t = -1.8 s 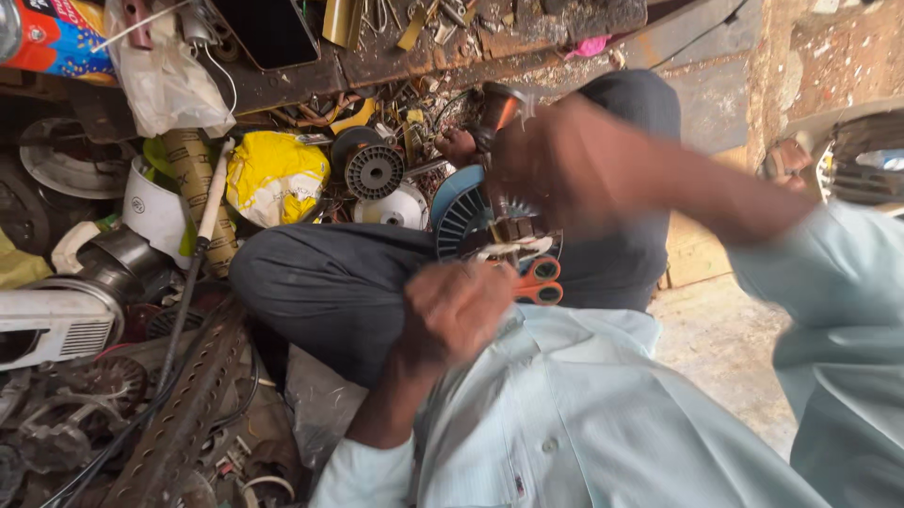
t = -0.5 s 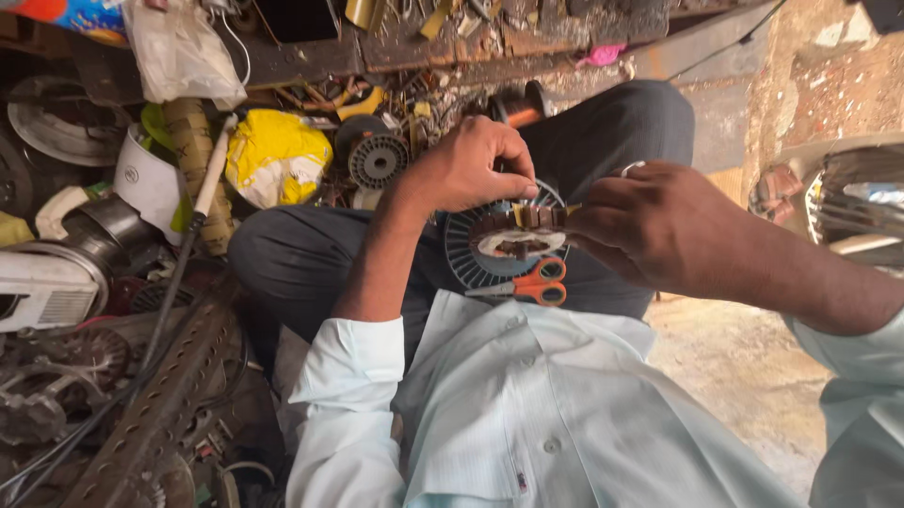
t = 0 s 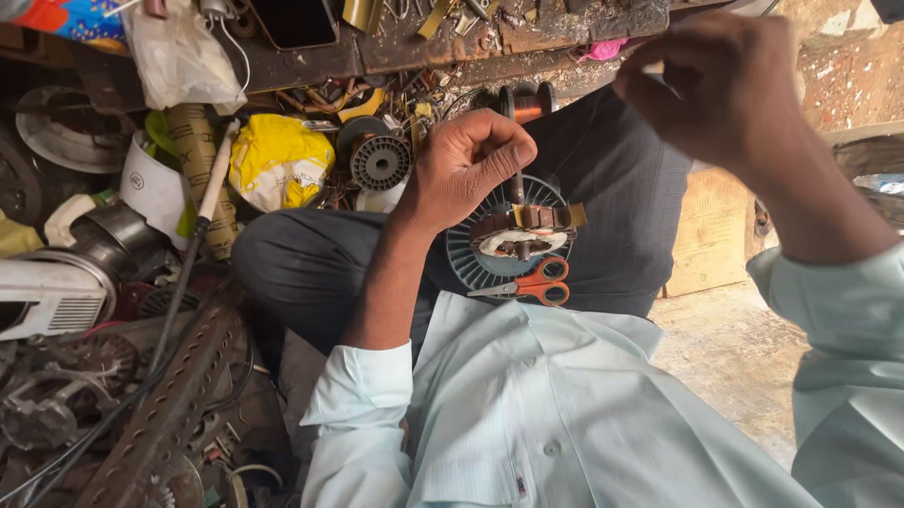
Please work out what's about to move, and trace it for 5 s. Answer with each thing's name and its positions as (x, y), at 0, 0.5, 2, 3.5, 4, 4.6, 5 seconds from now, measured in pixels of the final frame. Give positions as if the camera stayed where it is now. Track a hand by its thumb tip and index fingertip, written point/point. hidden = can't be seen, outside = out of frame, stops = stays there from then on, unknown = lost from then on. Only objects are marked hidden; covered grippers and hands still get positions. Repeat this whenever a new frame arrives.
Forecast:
round motor stator with metal shaft: (521, 230) (521, 230) (519, 232) (531, 270) (530, 265) (529, 256) (527, 254)
left hand: (536, 150)/(526, 155) (526, 192)/(523, 182) (501, 256)/(465, 195) (525, 275)/(495, 220) (522, 275)/(483, 221) (517, 263)/(483, 205) (520, 266)/(495, 204)
right hand: (626, 80)/(630, 75) (587, 326)/(579, 311) (567, 239)/(564, 220) (530, 168)/(520, 149) (522, 146)/(525, 130) (484, 164)/(493, 151) (502, 164)/(502, 151)

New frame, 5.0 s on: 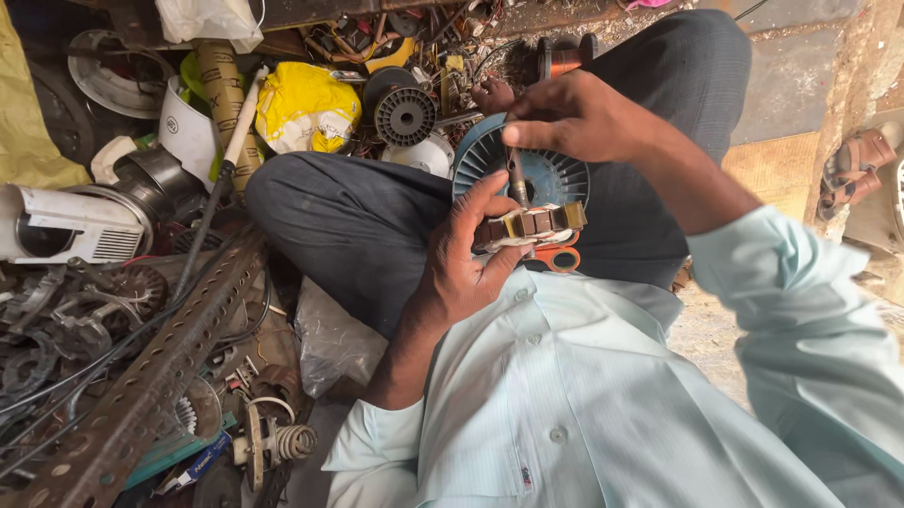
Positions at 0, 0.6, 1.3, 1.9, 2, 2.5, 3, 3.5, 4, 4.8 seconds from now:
round motor stator with metal shaft: (527, 226) (522, 218) (523, 218) (518, 222) (518, 226) (517, 223) (524, 211) (538, 194) (745, 87) (712, 83)
orange-handled scissors: (545, 255) (545, 255) (545, 255) (545, 255) (545, 255) (545, 255) (525, 247) (469, 256) (177, 62) (165, 28)
left hand: (524, 241)/(498, 175) (526, 244)/(485, 174) (455, 183)/(427, 144) (526, 126)/(507, 115) (486, 116)/(488, 108) (422, 205)/(407, 169) (470, 252)/(475, 250) (417, 244)/(429, 258) (183, 90)/(206, 82) (363, 113)/(371, 126)
right hand: (511, 137)/(515, 124) (605, 211)/(620, 161) (522, 269)/(568, 174) (541, 263)/(560, 183) (546, 258)/(545, 184) (523, 249)/(510, 196) (519, 236)/(509, 183) (578, 200)/(556, 153) (829, 49)/(780, 90) (826, 64)/(747, 92)

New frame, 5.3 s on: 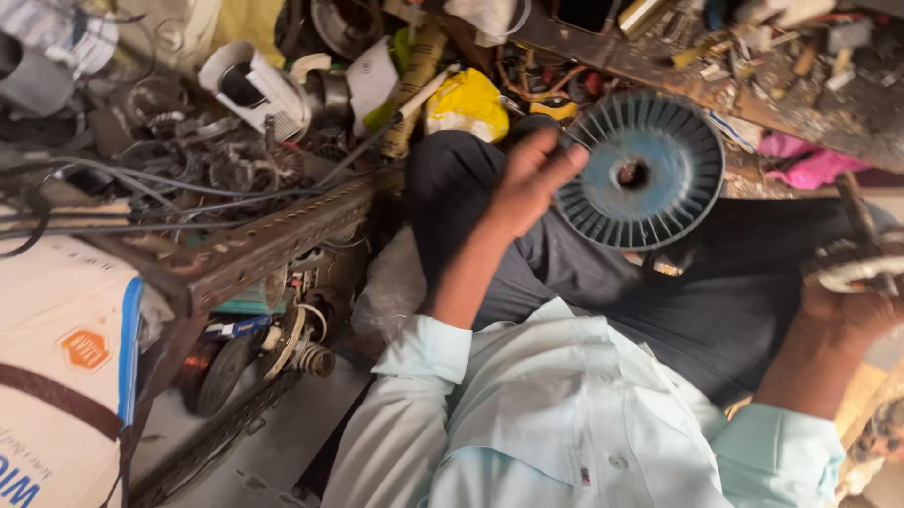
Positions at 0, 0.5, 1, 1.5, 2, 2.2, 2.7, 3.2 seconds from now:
round motor stator with metal shaft: (869, 267) (846, 276) (841, 268) (838, 272) (817, 271) (833, 280) (803, 274) hidden
large blue plastic spool: (637, 172) (341, 28) (328, 68) (395, 56) (581, 124) (668, 155) outside (733, 280)
left hand: (580, 157)/(578, 162) outside (299, 79)/(300, 86) (400, 104)/(367, 79) (698, 323)/(711, 297) (748, 345)/(756, 320) (770, 276)/(771, 251) (676, 241)/(679, 210)
right hand: outside/(882, 274) (889, 274)/(848, 235) outside/(862, 259) outside/(891, 257) outside/(861, 260) (900, 279)/(863, 266) (821, 265)/(813, 282) (686, 236)/(697, 241)

